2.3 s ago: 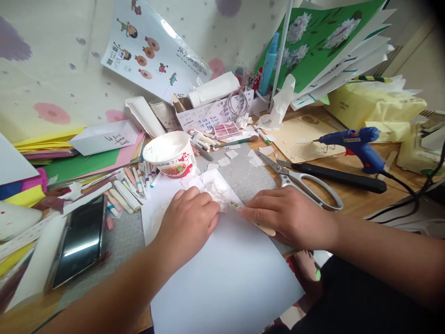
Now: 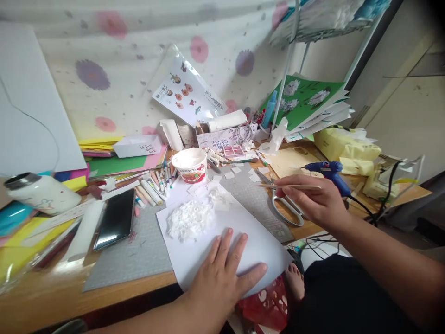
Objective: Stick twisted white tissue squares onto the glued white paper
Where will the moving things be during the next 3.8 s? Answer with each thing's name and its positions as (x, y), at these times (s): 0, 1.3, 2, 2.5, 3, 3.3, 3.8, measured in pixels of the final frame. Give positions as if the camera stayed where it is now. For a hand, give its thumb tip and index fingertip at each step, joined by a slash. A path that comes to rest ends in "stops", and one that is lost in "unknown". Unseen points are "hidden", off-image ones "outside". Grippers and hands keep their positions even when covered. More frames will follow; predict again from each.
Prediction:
wooden craft stick: (289, 186) (294, 225) (258, 169) (261, 167) (268, 167) (271, 171) (273, 173)
white paper sheet with tissue flowers: (212, 232) (198, 239) (205, 231) stops
left hand: (242, 295)/(264, 265) outside (205, 183)/(212, 183) (210, 181)/(212, 185) (225, 177)/(225, 180) (218, 185)/(221, 184) (217, 198)/(218, 196)
right hand: (283, 189)/(275, 187) (289, 230)/(278, 224) (256, 171)/(251, 172) (259, 169)/(255, 168) (267, 170)/(261, 168) (268, 173)/(263, 172) (271, 175)/(264, 175)

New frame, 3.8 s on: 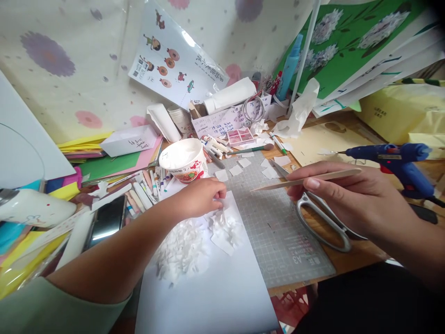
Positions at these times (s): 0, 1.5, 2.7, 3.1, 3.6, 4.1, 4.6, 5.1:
wooden craft stick: (307, 180) (296, 246) (291, 237) (291, 252) (265, 245) (256, 224) (248, 203) (255, 214)
left hand: (220, 204)/(222, 201) (221, 248)/(223, 261) (229, 235)/(219, 236) (230, 232)/(221, 230) (226, 228)/(222, 228) (220, 225)/(228, 231) (227, 225)/(226, 229) (200, 198)/(200, 200)
right hand: (303, 183)/(290, 182) (284, 254)/(264, 246) (279, 242)/(266, 242) (276, 254)/(257, 247) (258, 248)/(246, 244) (251, 226)/(243, 231) (242, 204)/(244, 216) (253, 219)/(246, 229)

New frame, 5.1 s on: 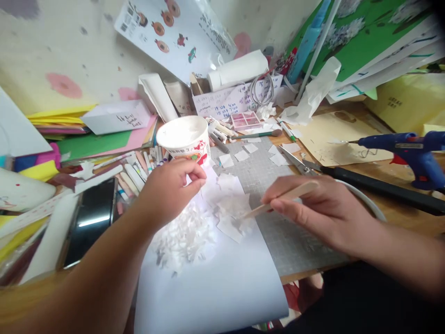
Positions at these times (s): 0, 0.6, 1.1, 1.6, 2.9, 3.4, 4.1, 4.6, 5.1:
wooden craft stick: (280, 199) (286, 201) (289, 212) (283, 206) (280, 221) (268, 197) (281, 212) (276, 206) (277, 207)
white tissue square: hidden hidden (224, 202) (247, 228) (244, 214) (246, 218) (243, 214) hidden hidden
left hand: (205, 183)/(205, 185) (208, 193)/(207, 192) (216, 196)/(214, 203) (241, 233)/(236, 236) (229, 215)/(231, 217) (239, 219)/(235, 226) (210, 188)/(209, 194) (201, 190)/(202, 187) (202, 182)/(202, 186)
right hand: (276, 204)/(270, 216) (284, 203)/(274, 213) (280, 215)/(273, 221) (276, 211)/(271, 213) (275, 224)/(264, 226) (260, 198)/(262, 211) (274, 217)/(266, 224) (273, 208)/(265, 215) (274, 210)/(262, 213)

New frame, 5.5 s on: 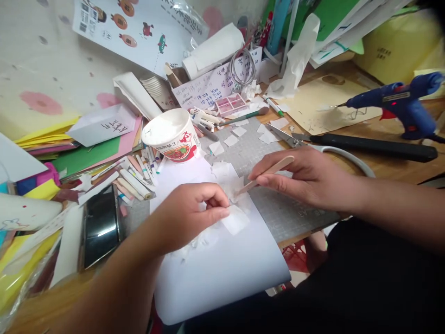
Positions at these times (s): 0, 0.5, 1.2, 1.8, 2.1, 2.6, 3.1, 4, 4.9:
wooden craft stick: (263, 177) (285, 186) (263, 190) (266, 188) (266, 186) (261, 180) (270, 184) (300, 153) (286, 158)
white tissue square: (235, 219) (238, 193) (235, 192) (239, 188) (240, 189) (239, 189) (237, 189) (237, 189) hidden
left hand: (223, 212)/(221, 217) (227, 201)/(229, 204) (223, 199)/(223, 200) (225, 199)/(227, 202) (224, 202)/(229, 203) (228, 203)/(230, 207) (222, 202)/(228, 209) (224, 202)/(229, 208) (211, 183)/(211, 183)
right hand: (257, 180)/(256, 191) (276, 193)/(275, 211) (260, 193)/(255, 205) (258, 191)/(254, 204) (259, 188)/(255, 198) (257, 183)/(255, 193) (266, 186)/(263, 195) (294, 147)/(290, 170) (278, 165)/(278, 176)

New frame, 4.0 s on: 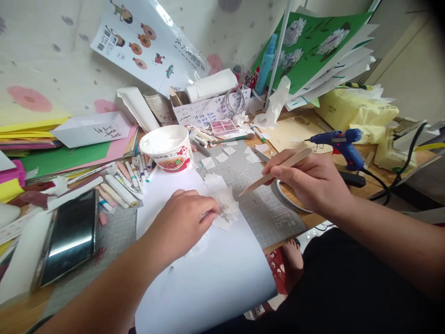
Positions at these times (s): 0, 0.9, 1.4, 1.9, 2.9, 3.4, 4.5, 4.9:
wooden craft stick: (275, 173) (266, 176) (264, 207) (252, 215) (250, 213) (232, 188) (239, 193) (240, 194)
white tissue square: hidden (213, 189) (212, 207) (210, 208) (222, 209) (220, 207) (210, 203) hidden
left hand: (213, 212)/(216, 219) (203, 193)/(203, 193) (204, 204)/(208, 203) (202, 205)/(205, 210) (218, 204)/(224, 207) (219, 211)/(219, 211) (189, 185)/(194, 182) (200, 184)/(209, 179)
right hand: (271, 168)/(268, 185) (260, 181)/(259, 189) (257, 214)/(246, 218) (244, 219)/(231, 220) (239, 218)/(234, 219) (229, 187)/(232, 198) (238, 194)/(233, 202) (238, 195)/(232, 202)

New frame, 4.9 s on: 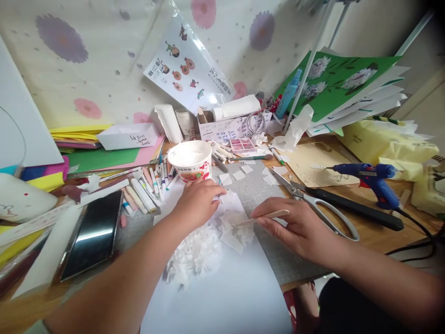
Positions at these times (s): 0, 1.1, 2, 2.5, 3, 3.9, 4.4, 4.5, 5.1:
wooden craft stick: (263, 218) (269, 211) (257, 219) (244, 208) (265, 225) (326, 193) (290, 202) (284, 202) (250, 198)
left hand: (217, 199)/(226, 195) (227, 231)/(229, 240) (224, 223)/(227, 227) (231, 235)/(234, 232) (229, 222)/(230, 227) (210, 201)/(216, 203) (218, 217)/(227, 217) (219, 217)/(228, 217) (217, 218)/(227, 221)
right hand: (260, 218)/(253, 225) (262, 212)/(260, 220) (248, 221)/(248, 229) (241, 205)/(247, 216) (258, 228)/(253, 233) (312, 199)/(301, 195) (289, 205)/(280, 217) (280, 201)/(276, 219) (244, 196)/(251, 212)

